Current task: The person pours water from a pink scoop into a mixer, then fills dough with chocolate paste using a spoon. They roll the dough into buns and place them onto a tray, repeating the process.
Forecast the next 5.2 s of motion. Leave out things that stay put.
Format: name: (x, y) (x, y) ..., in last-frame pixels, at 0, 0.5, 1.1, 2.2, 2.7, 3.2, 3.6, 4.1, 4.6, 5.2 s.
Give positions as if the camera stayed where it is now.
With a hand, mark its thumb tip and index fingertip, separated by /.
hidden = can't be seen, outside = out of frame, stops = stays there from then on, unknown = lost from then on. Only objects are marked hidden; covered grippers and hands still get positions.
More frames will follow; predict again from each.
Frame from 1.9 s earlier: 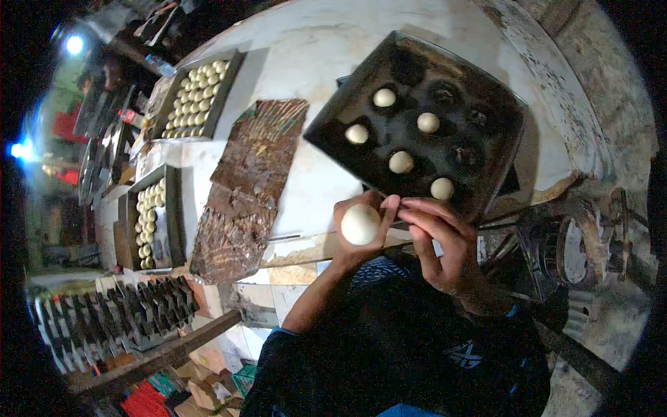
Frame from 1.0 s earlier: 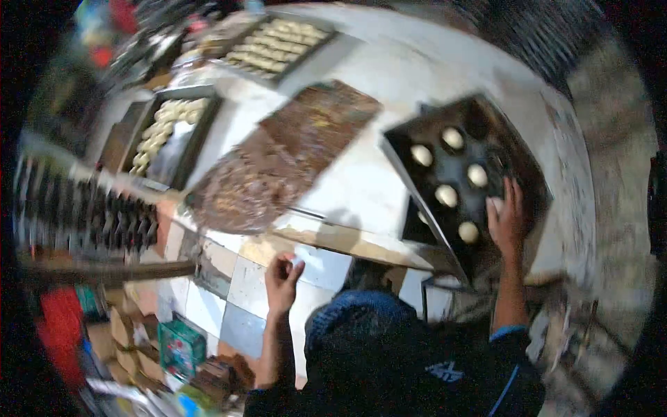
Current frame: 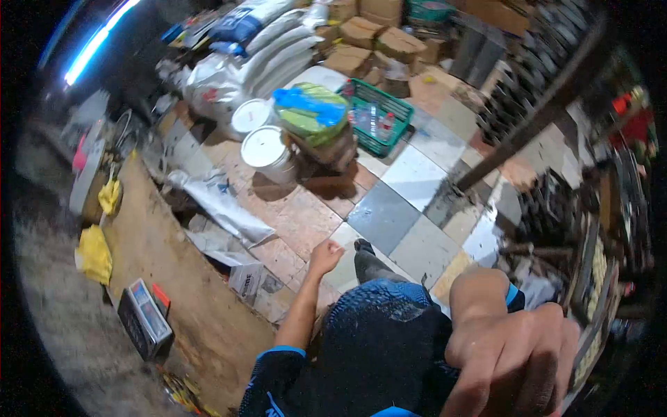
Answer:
pink plastic scoop: (79, 158) (79, 158) (79, 158) (79, 158) (79, 158) (79, 159) (79, 153) (99, 119) (116, 116) (116, 116)
left hand: (343, 247)/(336, 244) (296, 304)/(299, 308) (206, 177)/(208, 185) (170, 145)/(171, 150) (157, 133)/(159, 135) (164, 129)/(167, 131) (157, 128)/(159, 129) (160, 116)/(160, 122) (163, 120)/(166, 123) (160, 116)/(162, 117)
right hand: outside/(534, 409) (191, 22)/(232, 30) (210, 103)/(215, 104) (173, 91)/(174, 94) (138, 103)/(141, 103) (78, 148)/(81, 151) (78, 146)/(82, 145) (98, 112)/(101, 112) (115, 109)/(117, 111) (114, 110)/(117, 112)

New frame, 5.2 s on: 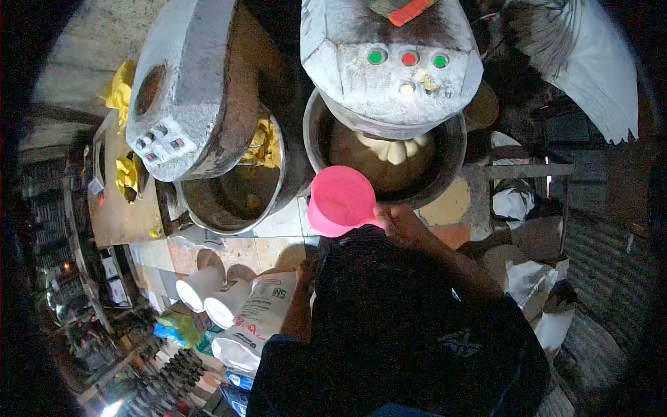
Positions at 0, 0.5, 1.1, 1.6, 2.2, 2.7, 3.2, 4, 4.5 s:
pink plastic scoop: (342, 200) (340, 200) (337, 199) (337, 200) (335, 203) (333, 203) (331, 204) stops

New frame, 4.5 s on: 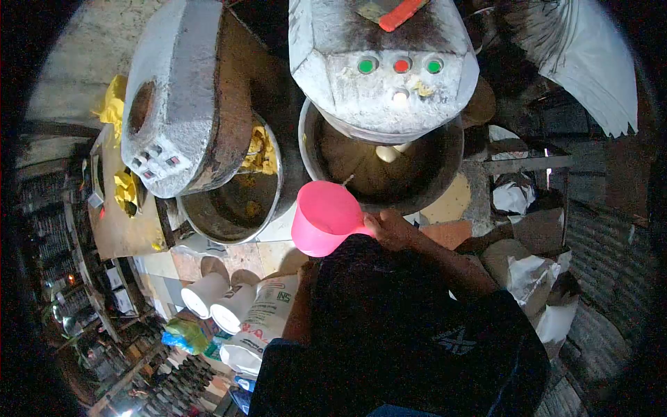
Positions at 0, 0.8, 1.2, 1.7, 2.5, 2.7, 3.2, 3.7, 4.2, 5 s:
pink plastic scoop: (326, 218) (217, 216) (112, 155) (131, 87) hidden hidden hidden hidden hidden hidden
left hand: (319, 259)/(314, 258) (296, 269)/(294, 269) (297, 309)/(302, 311) (260, 298)/(266, 298) (219, 309)/(225, 311) (223, 316)/(230, 318) (181, 301)/(187, 301) (151, 300)/(156, 300) (147, 304)/(149, 304) (115, 306)/(117, 306)
right hand: (365, 215)/(366, 221) (247, 219)/(265, 214) (110, 145)/(128, 147) (131, 75)/(137, 81) (86, 264)/(84, 261) (89, 277)/(88, 275) (89, 275)/(89, 271) (80, 278)/(80, 277) (78, 283)/(79, 280) (80, 293)/(80, 292)

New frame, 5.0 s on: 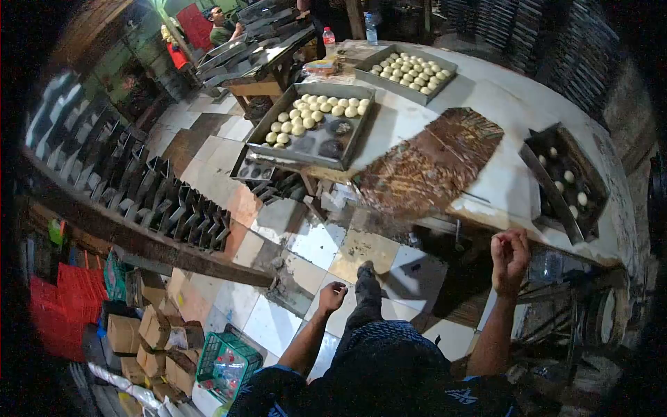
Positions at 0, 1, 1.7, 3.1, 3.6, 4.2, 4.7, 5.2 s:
metal spoon: (474, 197) (474, 197) (474, 197) (473, 191) (465, 197) (464, 180) (483, 198) (483, 198)
dough ball: hidden (370, 109) (407, 170) (425, 167) (437, 168) (438, 157) (406, 192) (367, 271)
left hand: (346, 285)/(343, 282) (373, 117)/(360, 100) (410, 172)/(392, 155) (418, 160)/(418, 161) (430, 164)/(432, 167) (428, 153)/(434, 155) (414, 199)/(394, 175) (390, 274)/(359, 244)
right hand: (498, 238)/(499, 239) (441, 123)/(435, 127) (406, 161)/(399, 158) (487, 186)/(481, 181) (481, 185)/(480, 192) (473, 173)/(470, 167) (421, 188)/(423, 175) (380, 277)/(378, 254)

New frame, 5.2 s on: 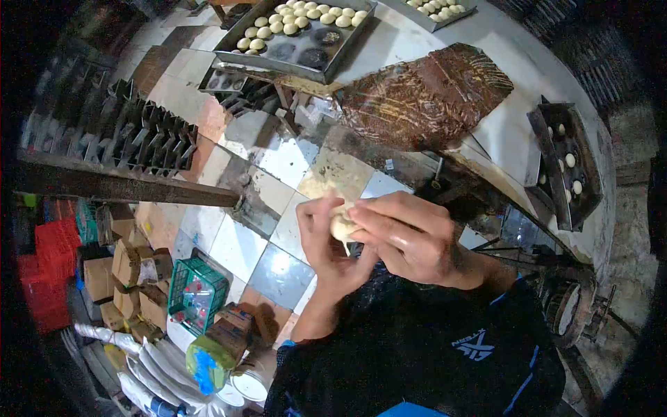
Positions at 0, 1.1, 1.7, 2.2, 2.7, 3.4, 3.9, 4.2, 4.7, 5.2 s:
metal spoon: (479, 146) (479, 146) (479, 146) (479, 146) (479, 146) (479, 146) (479, 146) (478, 134) (475, 115) (463, 114)
dough ball: (344, 226) (560, 161) (576, 153) stops
dough ball: hidden hidden hidden hidden (369, 23) (537, 126) (417, 178) (439, 160) (415, 109) (454, 103)
left hand: (373, 232)/(336, 186) (549, 165)/(547, 162) (526, 130)/(524, 118) (323, 25)/(310, 30) (379, 27)/(369, 8) (538, 124)/(534, 111) (416, 172)/(425, 169) (429, 146)/(438, 150) (417, 91)/(412, 92) (449, 89)/(453, 92)
right hand: (360, 237)/(362, 208) (578, 164)/(577, 155) (573, 152)/(577, 146) (588, 152)/(589, 148) (559, 125)/(556, 125) (551, 114)/(541, 105) (438, 147)/(428, 138) (475, 140)/(475, 134) (486, 132)/(481, 119) (480, 126)/(475, 108)

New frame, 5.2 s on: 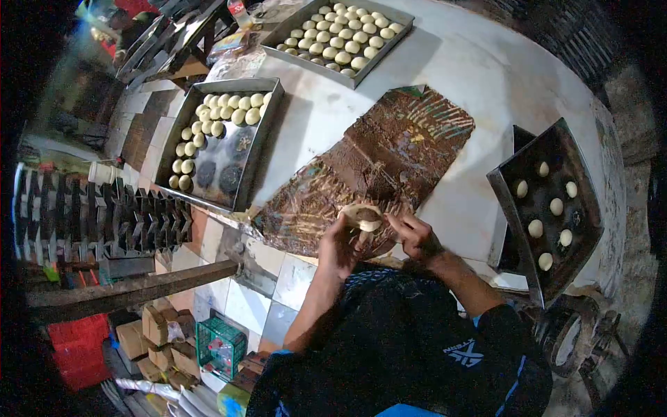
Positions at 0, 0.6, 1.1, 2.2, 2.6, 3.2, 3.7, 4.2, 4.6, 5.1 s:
metal spoon: (381, 217) (420, 236) (420, 236) (420, 236) (420, 236) (420, 236) (420, 236) (420, 236) hidden hidden
dough ball: (361, 217) (308, 246) (246, 386) (497, 306) (563, 243) (559, 156) stops
dough ball: hidden hidden hidden hidden hidden hidden hidden (343, 142) (456, 236) (330, 320)
left hand: (344, 212)/(357, 204) (331, 264)/(298, 237) (260, 389)/(243, 384) (536, 283)/(522, 286) (542, 271)/(544, 253) (366, 250)/(358, 245) (249, 118)/(245, 125) (342, 152)/(332, 140) (461, 249)/(453, 214) (340, 334)/(337, 307)
right hand: (404, 230)/(390, 214) (308, 264)/(316, 245) (253, 398)/(248, 384) (541, 307)/(541, 296) (570, 233)/(561, 231) (557, 155)/(563, 140) (577, 200)/(577, 195) (507, 219)/(496, 207) (464, 268)/(475, 233) (336, 302)/(330, 286)

